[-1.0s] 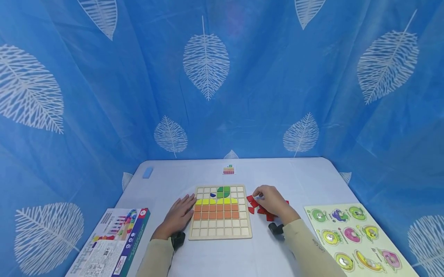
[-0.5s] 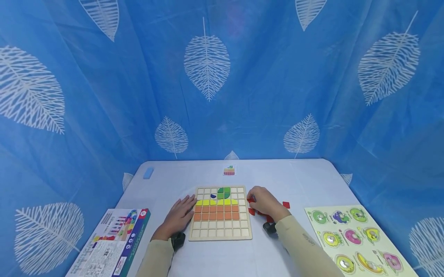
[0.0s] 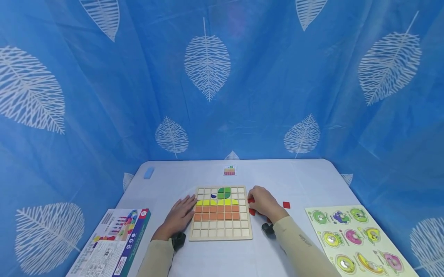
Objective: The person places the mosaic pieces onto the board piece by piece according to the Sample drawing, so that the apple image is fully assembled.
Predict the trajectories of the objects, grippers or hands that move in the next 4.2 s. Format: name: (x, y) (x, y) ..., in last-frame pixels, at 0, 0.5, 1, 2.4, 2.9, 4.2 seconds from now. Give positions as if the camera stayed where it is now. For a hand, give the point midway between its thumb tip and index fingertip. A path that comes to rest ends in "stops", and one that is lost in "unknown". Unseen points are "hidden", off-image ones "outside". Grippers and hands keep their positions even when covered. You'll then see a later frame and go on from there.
red square tile: (251, 201) (250, 199) (221, 215) (196, 225) stops
red square tile: (257, 206) (257, 206) (257, 206) (257, 206) hidden (232, 215)
right hand: (250, 204) (249, 203) (220, 218) (197, 228) (244, 207) (230, 216)

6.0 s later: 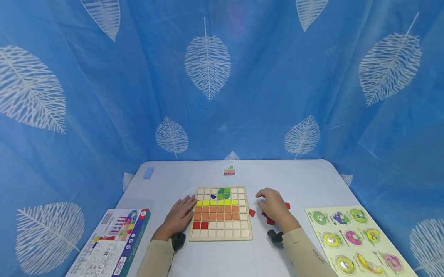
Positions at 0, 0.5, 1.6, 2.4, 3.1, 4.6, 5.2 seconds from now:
red square tile: (272, 201) (272, 201) (258, 202) (212, 226) stops
red square tile: (264, 207) (264, 207) (264, 207) (264, 207) (264, 207) (263, 207) (234, 214)
right hand: (258, 201) (272, 204) (258, 204) (211, 229) (213, 226) (263, 209) (235, 217)

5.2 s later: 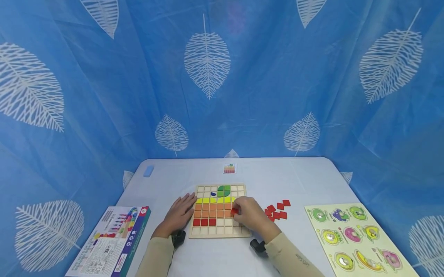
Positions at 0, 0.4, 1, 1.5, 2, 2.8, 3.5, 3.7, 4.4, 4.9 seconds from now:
red square tile: (234, 212) (220, 222) stops
red square tile: (271, 209) (271, 209) (271, 209) (271, 208) (270, 207) (259, 206) (229, 219) stops
right hand: (234, 215) (220, 224) (225, 220) (266, 208) (271, 211) (258, 209) (228, 223) (227, 224) (235, 216) (274, 205)

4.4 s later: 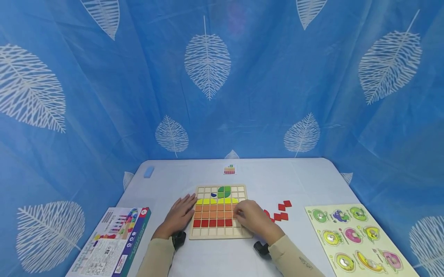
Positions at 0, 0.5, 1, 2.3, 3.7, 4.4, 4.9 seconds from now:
red square tile: (287, 203) hidden hidden (257, 209) (237, 222) stops
right hand: (236, 217) (274, 206) (282, 209) (254, 213) (243, 214) (277, 208) (278, 211)

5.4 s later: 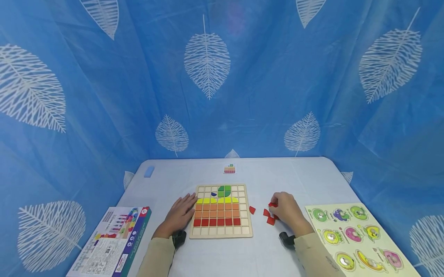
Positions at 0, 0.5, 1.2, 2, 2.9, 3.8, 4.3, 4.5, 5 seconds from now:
red square tile: (273, 205) (245, 207) (219, 220) (215, 224) (266, 202) stops
red quarter-circle tile: (253, 209) (253, 209) (253, 209) (253, 209) (253, 209) (252, 207) (226, 217) (210, 226) (198, 230)
right hand: (273, 208) (246, 210) (219, 223) (216, 227) (267, 205) (249, 211) (223, 221) (209, 230) (196, 234)

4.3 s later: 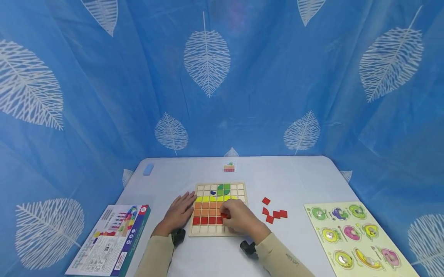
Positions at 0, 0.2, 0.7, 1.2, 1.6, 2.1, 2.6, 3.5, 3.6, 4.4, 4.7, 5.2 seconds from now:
red square tile: (266, 201) (266, 201) (266, 201) (266, 201) (266, 201) (266, 201) (265, 201) (263, 201) (262, 200) (222, 218) (206, 228) (203, 229)
red quarter-circle tile: (225, 215) (210, 225) (197, 228) stops
right hand: (222, 219) (208, 228) (196, 232) (193, 233) (194, 231) (202, 225) (257, 200) (265, 204) (264, 204) (223, 219) (207, 232) (203, 232)

